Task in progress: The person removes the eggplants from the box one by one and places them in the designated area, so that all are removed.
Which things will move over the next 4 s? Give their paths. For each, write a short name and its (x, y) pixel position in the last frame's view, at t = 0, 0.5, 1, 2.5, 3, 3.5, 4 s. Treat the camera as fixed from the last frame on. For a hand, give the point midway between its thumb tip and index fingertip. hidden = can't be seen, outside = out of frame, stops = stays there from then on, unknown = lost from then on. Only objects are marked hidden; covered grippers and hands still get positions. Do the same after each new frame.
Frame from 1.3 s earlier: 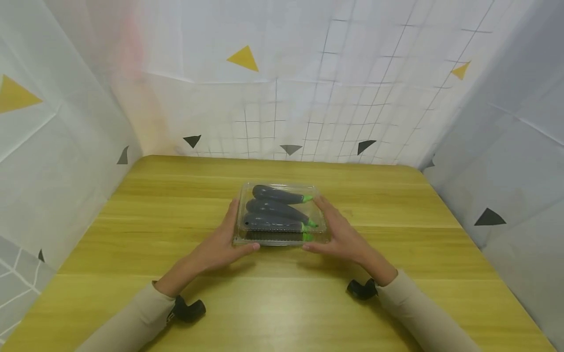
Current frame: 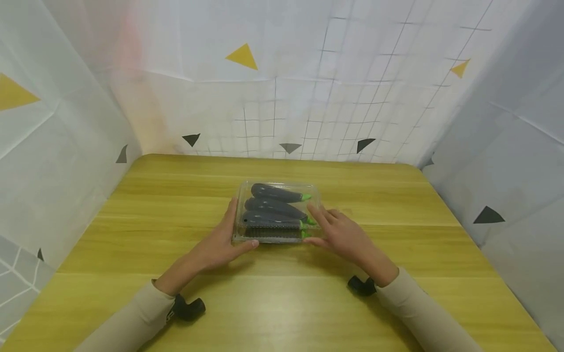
left hand: (252, 217) (253, 217) (249, 215) (248, 213) (246, 209) (241, 209) (240, 212)
right hand: (313, 225) (312, 225) (317, 221) (319, 213) (318, 213) (319, 214) (322, 201)

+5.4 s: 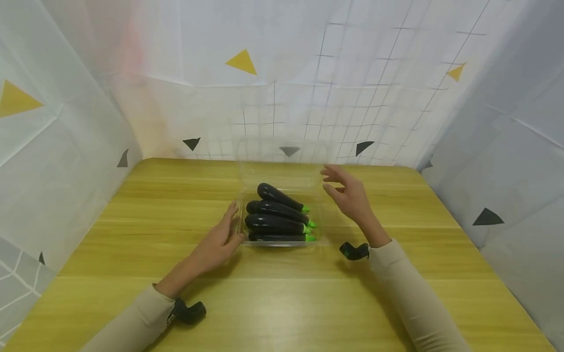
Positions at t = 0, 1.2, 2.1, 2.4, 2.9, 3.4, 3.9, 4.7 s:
right hand: (329, 175) (325, 186) (326, 188) (328, 183) (328, 184) (327, 184) (327, 184) (298, 210)

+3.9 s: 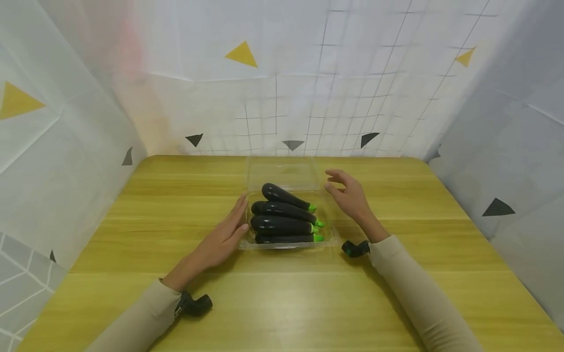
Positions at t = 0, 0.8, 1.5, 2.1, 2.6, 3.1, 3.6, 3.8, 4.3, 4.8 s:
dark purple eggplant: (283, 225) (283, 225) (283, 225) (283, 225) (282, 224) (284, 223) (286, 218) (288, 214) (295, 206) (309, 191)
right hand: (331, 178) (302, 206) (295, 220) (293, 224) (291, 225) (294, 222) (297, 216) (299, 213) (305, 206) (320, 192)

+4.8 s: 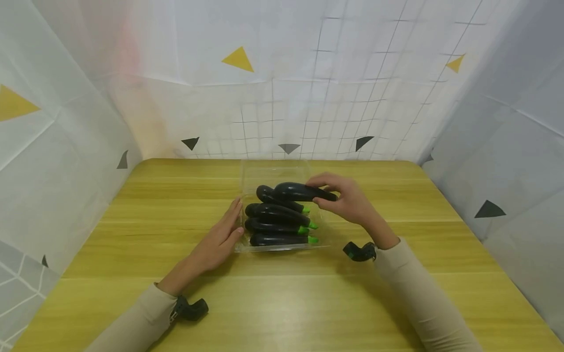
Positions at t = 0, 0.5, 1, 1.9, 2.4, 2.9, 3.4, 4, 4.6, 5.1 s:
dark purple eggplant: (305, 193) (316, 181) (327, 171) (333, 167) (334, 169) (334, 174) (335, 178) stops
right hand: (316, 194) (327, 182) (338, 172) (345, 167) (345, 168) (346, 172) (346, 177) (347, 175) (345, 172) (332, 170)

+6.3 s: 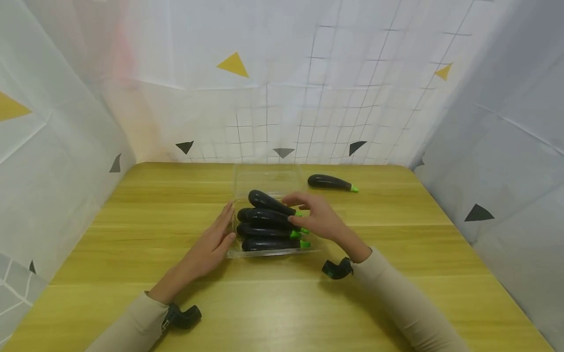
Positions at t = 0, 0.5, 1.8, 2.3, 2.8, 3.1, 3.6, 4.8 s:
dark purple eggplant: (275, 219) (275, 219) (275, 214) (276, 212) (280, 208) (285, 204) (292, 198) (311, 183)
right hand: (291, 211) (287, 216) (286, 216) (288, 213) (293, 209) (297, 205) (305, 198) (326, 184)

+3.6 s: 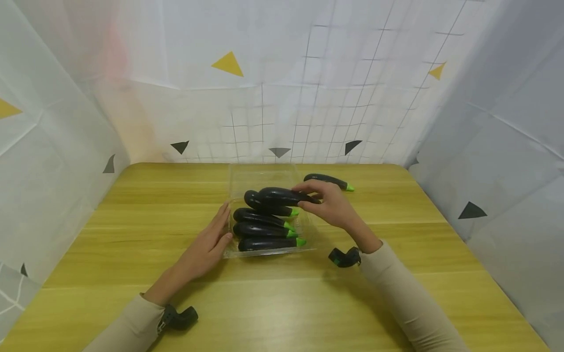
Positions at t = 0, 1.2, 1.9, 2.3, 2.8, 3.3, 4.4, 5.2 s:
dark purple eggplant: (288, 198) (307, 182) (320, 178) (325, 179) (327, 182) (328, 185) (329, 192) (329, 191)
right hand: (301, 198) (321, 184) (334, 179) (338, 179) (341, 182) (343, 185) (342, 190) (345, 190)

